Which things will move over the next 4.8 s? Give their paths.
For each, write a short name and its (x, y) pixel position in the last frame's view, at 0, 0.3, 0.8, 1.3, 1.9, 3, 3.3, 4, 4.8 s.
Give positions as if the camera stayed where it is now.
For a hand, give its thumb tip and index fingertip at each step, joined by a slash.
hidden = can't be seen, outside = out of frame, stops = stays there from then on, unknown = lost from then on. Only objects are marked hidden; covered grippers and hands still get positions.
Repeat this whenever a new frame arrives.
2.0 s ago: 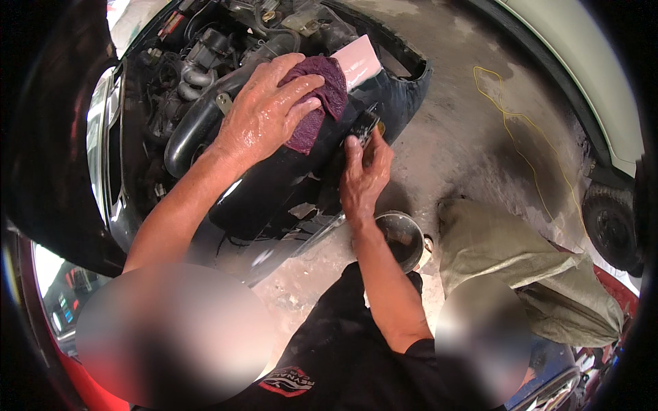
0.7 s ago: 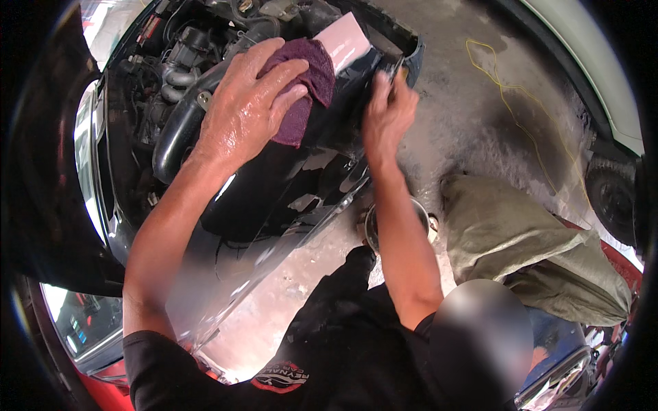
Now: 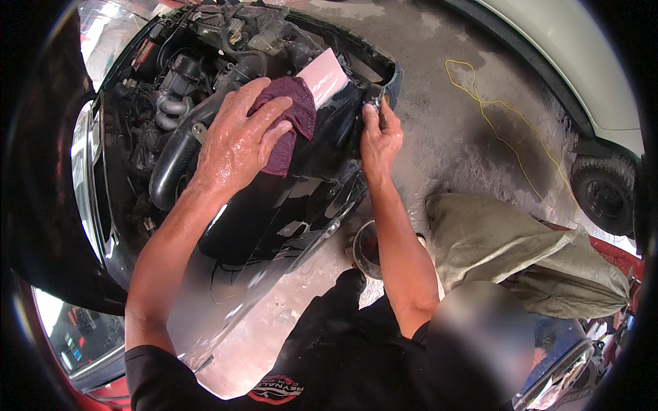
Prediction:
purple cloth: (285, 115) (283, 120) (224, 201) stops
sanding block wrapped in black sandpaper: (374, 100) (369, 103) (309, 119) (305, 96) (343, 53) (339, 49) (297, 97) (331, 41) (325, 75)
left hand: (280, 126)/(285, 103) (284, 128)/(276, 116) (237, 223)/(222, 209) (240, 226)/(225, 209) (236, 226)/(229, 214) (240, 226)/(229, 214) (241, 228)/(229, 212) (239, 228)/(227, 211) (239, 225)/(224, 208)
right hand: (366, 116)/(378, 104) (364, 117)/(380, 100) (317, 138)/(314, 105) (310, 117)/(309, 85) (348, 63)/(345, 46) (346, 53)/(343, 45) (304, 109)/(299, 76) (337, 64)/(341, 46) (325, 97)/(330, 73)

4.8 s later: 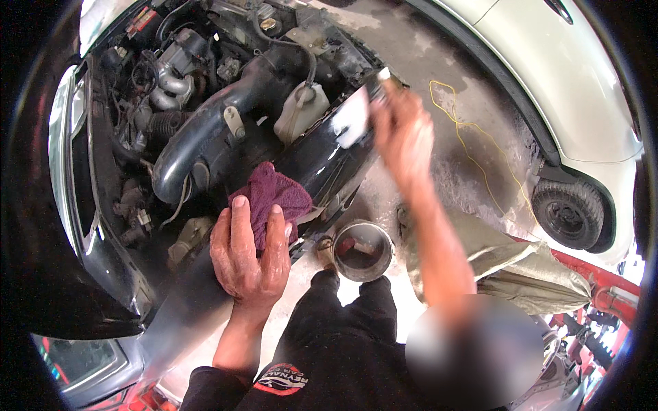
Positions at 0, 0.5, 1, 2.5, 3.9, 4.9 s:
sanding block wrapped in black sandpaper: (378, 90) (346, 134) (387, 98) (365, 93) (337, 137) (386, 81)
right hand: (376, 111)/(381, 89) (351, 141)/(362, 108) (376, 117)/(394, 91) (364, 112)/(372, 87) (340, 154)/(354, 120) (377, 107)/(383, 83)

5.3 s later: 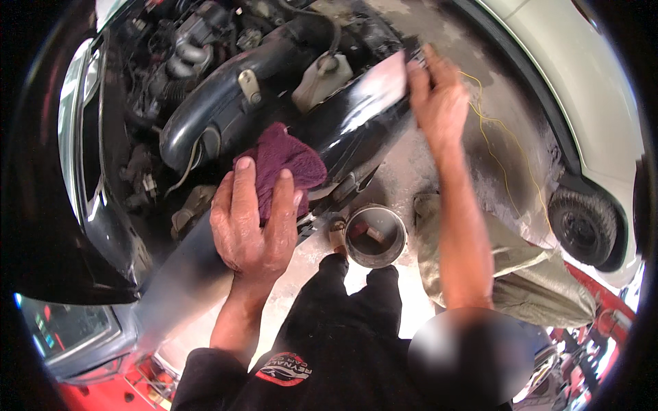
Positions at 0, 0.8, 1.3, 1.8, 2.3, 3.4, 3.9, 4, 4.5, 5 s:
purple cloth: (286, 164) (278, 166) (279, 165) (278, 165) (281, 165) (434, 74) (269, 194) (268, 192) (277, 195) (276, 204)
sanding block wrapped in black sandpaper: (417, 62) (407, 83) (382, 100) (430, 64) (384, 102) (459, 124) (355, 118) (345, 133) (375, 104) (402, 74)
left hand: (292, 192)/(285, 171) (287, 190)/(278, 170) (287, 190)/(277, 171) (285, 188)/(277, 169) (286, 190)/(277, 169) (423, 95)/(425, 80) (260, 219)/(255, 197) (262, 219)/(257, 199) (271, 230)/(270, 208) (274, 231)/(269, 218)
right hand: (405, 73)/(419, 50) (395, 98)/(417, 74) (374, 120)/(392, 90) (412, 83)/(429, 69) (379, 115)/(396, 90) (452, 133)/(460, 121) (366, 155)/(362, 122) (362, 156)/(357, 123) (387, 116)/(392, 85) (402, 96)/(405, 66)

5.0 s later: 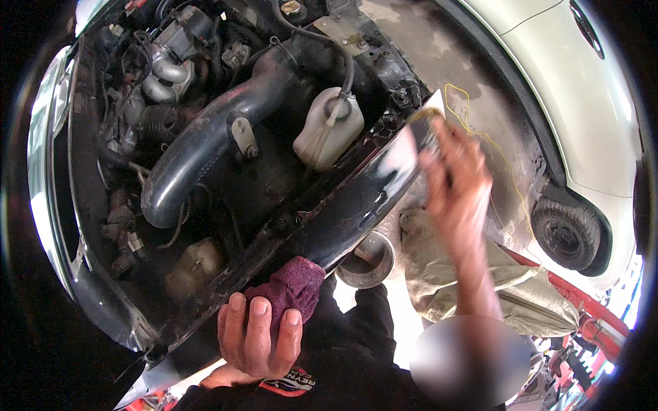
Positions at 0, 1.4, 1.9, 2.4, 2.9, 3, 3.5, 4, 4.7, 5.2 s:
sanding block wrapped in black sandpaper: (425, 132) (361, 188) (432, 115) (442, 118) (380, 172) (416, 139) (437, 124) (349, 189) (429, 133) (415, 138)
left hand: (291, 313)/(288, 309) (293, 311)/(295, 305) (278, 308)/(284, 302) (279, 307)/(281, 300) (277, 305)/(278, 298) (274, 307)/(278, 297) (280, 305)/(280, 297) (282, 306)/(280, 297) (270, 311)/(277, 294) (282, 300)/(278, 294)
right hand: (422, 158)/(430, 123) (384, 197)/(390, 157) (424, 143)/(434, 112) (425, 144)/(440, 118) (390, 188)/(406, 153) (410, 164)/(428, 132) (415, 159)/(434, 127) (366, 211)/(385, 171) (420, 154)/(434, 131) (415, 153)/(428, 127)

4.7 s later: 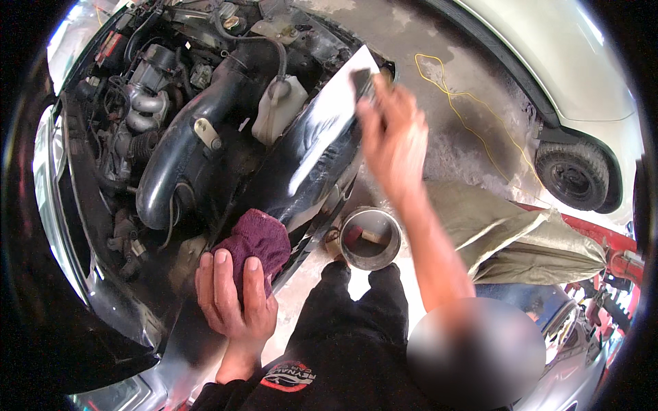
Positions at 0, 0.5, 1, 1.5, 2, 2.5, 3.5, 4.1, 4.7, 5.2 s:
purple cloth: (257, 244) (256, 243) (359, 71) (343, 148) (265, 251) stops
sanding block wrapped in black sandpaper: (367, 86) (355, 95) (421, 145) (410, 126) (322, 115) (353, 72) (324, 117) (374, 58) (342, 100) (376, 66)
left hand: (249, 280)/(247, 257) (260, 268)/(244, 253) (363, 99)/(363, 78) (333, 181)/(341, 160) (259, 265)/(259, 259) (266, 271)/(272, 260) (257, 271)/(264, 263) stops
right hand: (363, 107)/(372, 83) (357, 108)/(365, 81) (419, 150)/(424, 137) (409, 139)/(413, 116) (329, 142)/(328, 102) (348, 104)/(347, 73) (338, 130)/(331, 95) (368, 94)/(377, 63) (350, 120)/(356, 85) (370, 96)/(382, 74)

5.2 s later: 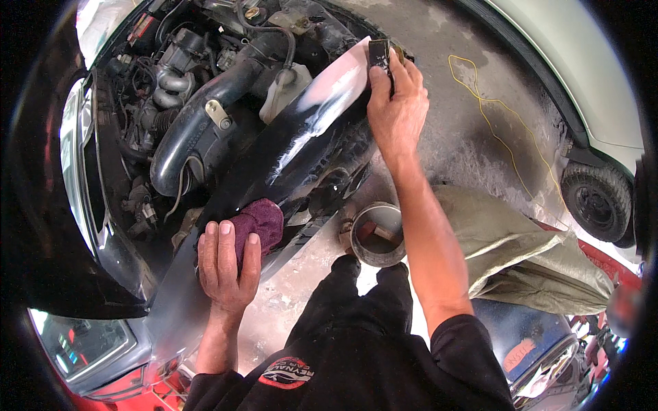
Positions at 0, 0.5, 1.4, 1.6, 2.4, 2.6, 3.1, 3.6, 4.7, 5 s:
purple cloth: (257, 226) (257, 226) (257, 225) (257, 225) (262, 224) (262, 223) (263, 223) (266, 223) (262, 222) (272, 184)
sanding block wrapped in black sandpaper: (380, 58) (319, 119) (392, 70) (306, 137) (343, 85) (368, 49) (314, 104) (342, 61) (318, 96) (366, 28)
left hand: (245, 243)/(249, 235) (241, 245)/(249, 235) (244, 243)/(247, 235) (245, 243)/(248, 235) (254, 245)/(258, 235) (258, 245)/(261, 235) (259, 245)/(262, 234) (262, 245)/(263, 234) (258, 241)/(260, 231) (279, 206)/(269, 186)
right hand: (372, 87)/(386, 65) (337, 130)/(344, 93) (380, 91)/(396, 69) (329, 145)/(332, 112) (355, 96)/(355, 66) (366, 76)/(368, 50) (335, 111)/(329, 77) (353, 82)/(348, 55) (326, 105)/(326, 76) (372, 38)/(381, 25)

